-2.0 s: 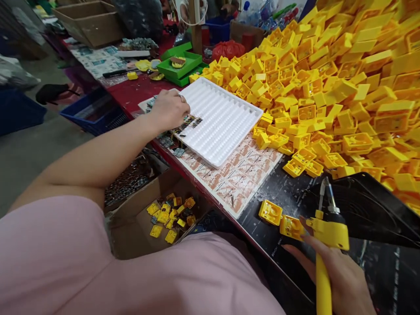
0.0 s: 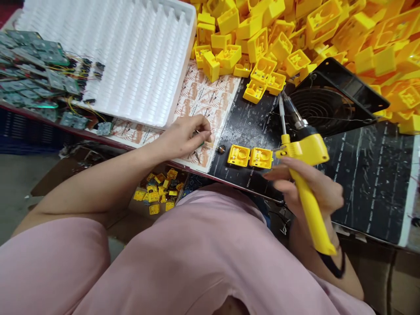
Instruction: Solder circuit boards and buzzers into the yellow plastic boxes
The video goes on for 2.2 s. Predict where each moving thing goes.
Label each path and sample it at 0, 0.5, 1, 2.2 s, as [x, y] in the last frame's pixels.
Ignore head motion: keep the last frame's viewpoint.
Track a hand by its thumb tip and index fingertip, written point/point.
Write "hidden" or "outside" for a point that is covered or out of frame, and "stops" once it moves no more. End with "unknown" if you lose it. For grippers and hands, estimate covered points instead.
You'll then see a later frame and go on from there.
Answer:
yellow soldering gun: [305, 167] [328, 189] [289, 186] [276, 174]
small green circuit board with wired buzzer: [203, 141] [213, 134] hidden hidden
left hand: [206, 131]/[207, 134] [226, 152]/[225, 154] [228, 149]/[224, 150] [229, 147]/[224, 147]

